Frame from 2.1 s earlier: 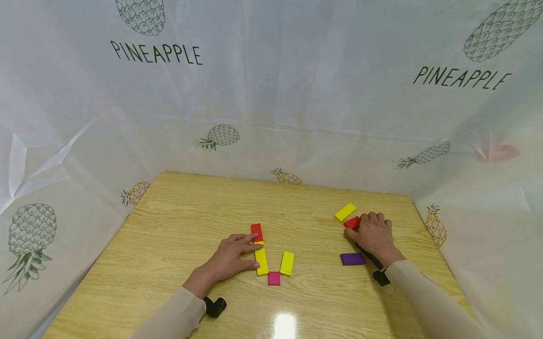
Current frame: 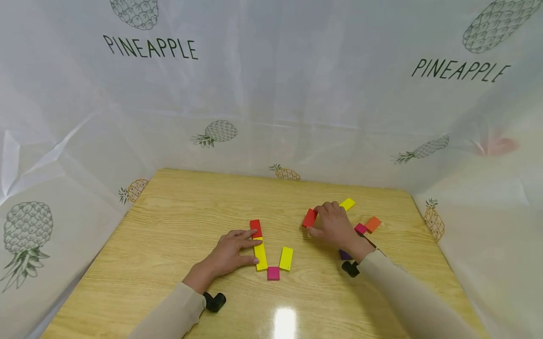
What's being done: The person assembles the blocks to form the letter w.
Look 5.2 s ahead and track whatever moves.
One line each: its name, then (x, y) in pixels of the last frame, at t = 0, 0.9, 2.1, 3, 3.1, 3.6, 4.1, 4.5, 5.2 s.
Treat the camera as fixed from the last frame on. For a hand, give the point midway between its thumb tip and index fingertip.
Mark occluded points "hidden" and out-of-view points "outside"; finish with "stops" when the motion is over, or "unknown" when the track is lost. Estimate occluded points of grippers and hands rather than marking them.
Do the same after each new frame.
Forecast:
red rectangular block: (310, 218) (291, 231) (290, 238) stops
right hand: (315, 223) (294, 234) (293, 241) (340, 236) (343, 238) (349, 242) (351, 239) (366, 230) (364, 230)

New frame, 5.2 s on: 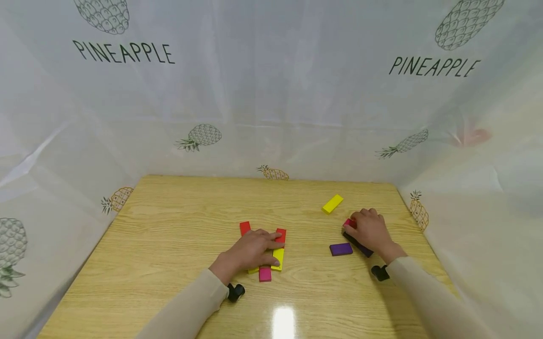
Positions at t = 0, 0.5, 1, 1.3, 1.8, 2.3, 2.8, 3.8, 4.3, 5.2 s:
small pink square block: (350, 223) (336, 224) (335, 225) (325, 223) (301, 224) (290, 225) stops
right hand: (352, 227) (337, 227) (342, 228) (333, 228) (308, 227) (296, 229) (294, 229) (294, 230) (294, 230) (303, 226)

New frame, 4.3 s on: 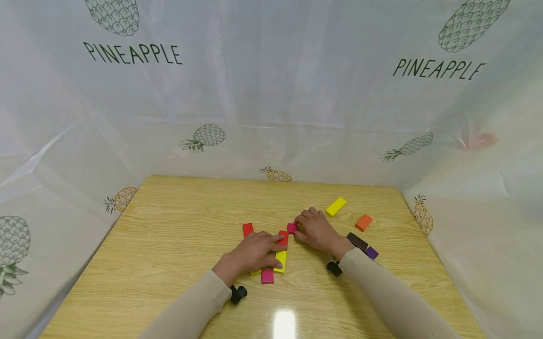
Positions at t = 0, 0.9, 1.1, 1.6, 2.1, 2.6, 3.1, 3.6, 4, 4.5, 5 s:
purple rectangular block: (341, 253) (341, 253) (341, 253) (341, 253) (342, 249) (337, 248) (336, 248) (323, 245) (305, 245) stops
right hand: (297, 232) (305, 228) (316, 228) (345, 240) (352, 254) (346, 257) (342, 252) (328, 249) (308, 248) stops

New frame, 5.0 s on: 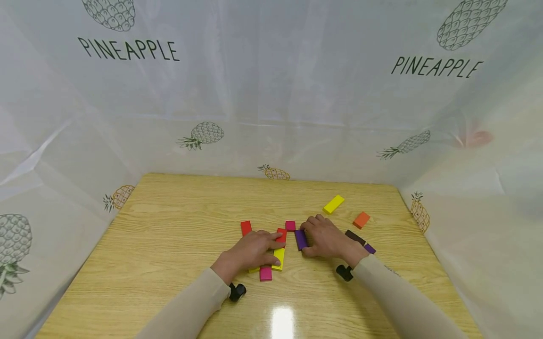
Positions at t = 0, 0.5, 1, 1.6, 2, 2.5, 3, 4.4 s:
right hand: (303, 243) (303, 243) (304, 243) (304, 243) (304, 243) (306, 240) (327, 234) (367, 225)

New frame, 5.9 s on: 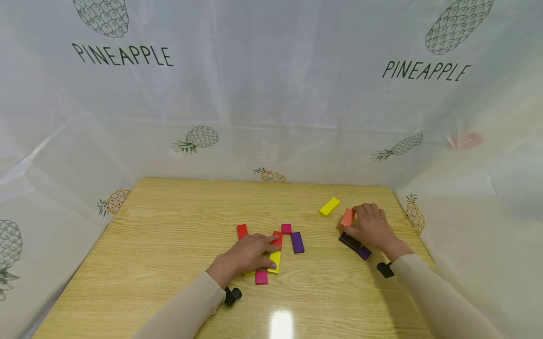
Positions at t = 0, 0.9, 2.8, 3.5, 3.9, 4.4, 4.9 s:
orange rectangular block: (347, 218) (320, 240) (302, 262) stops
right hand: (353, 223) (324, 245) (306, 268) (305, 268) (308, 264) (313, 258) (322, 252)

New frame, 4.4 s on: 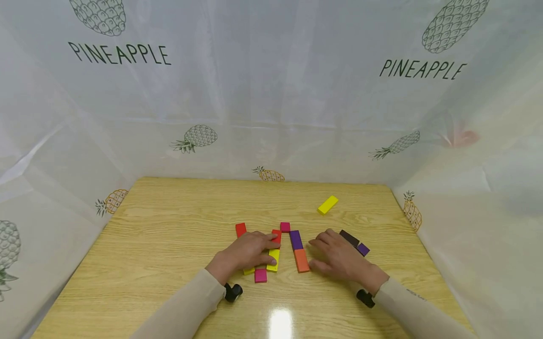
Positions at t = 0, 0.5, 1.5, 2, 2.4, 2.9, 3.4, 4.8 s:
small purple square block: (362, 250) (362, 250) (362, 250) (362, 250) (362, 250) (362, 248) (355, 256) (315, 275)
left hand: (279, 258) (280, 257) (306, 260) (304, 261) unknown
right hand: (312, 256) (321, 250) (344, 241) (349, 241) (362, 249) (370, 255) (362, 262) (320, 279)

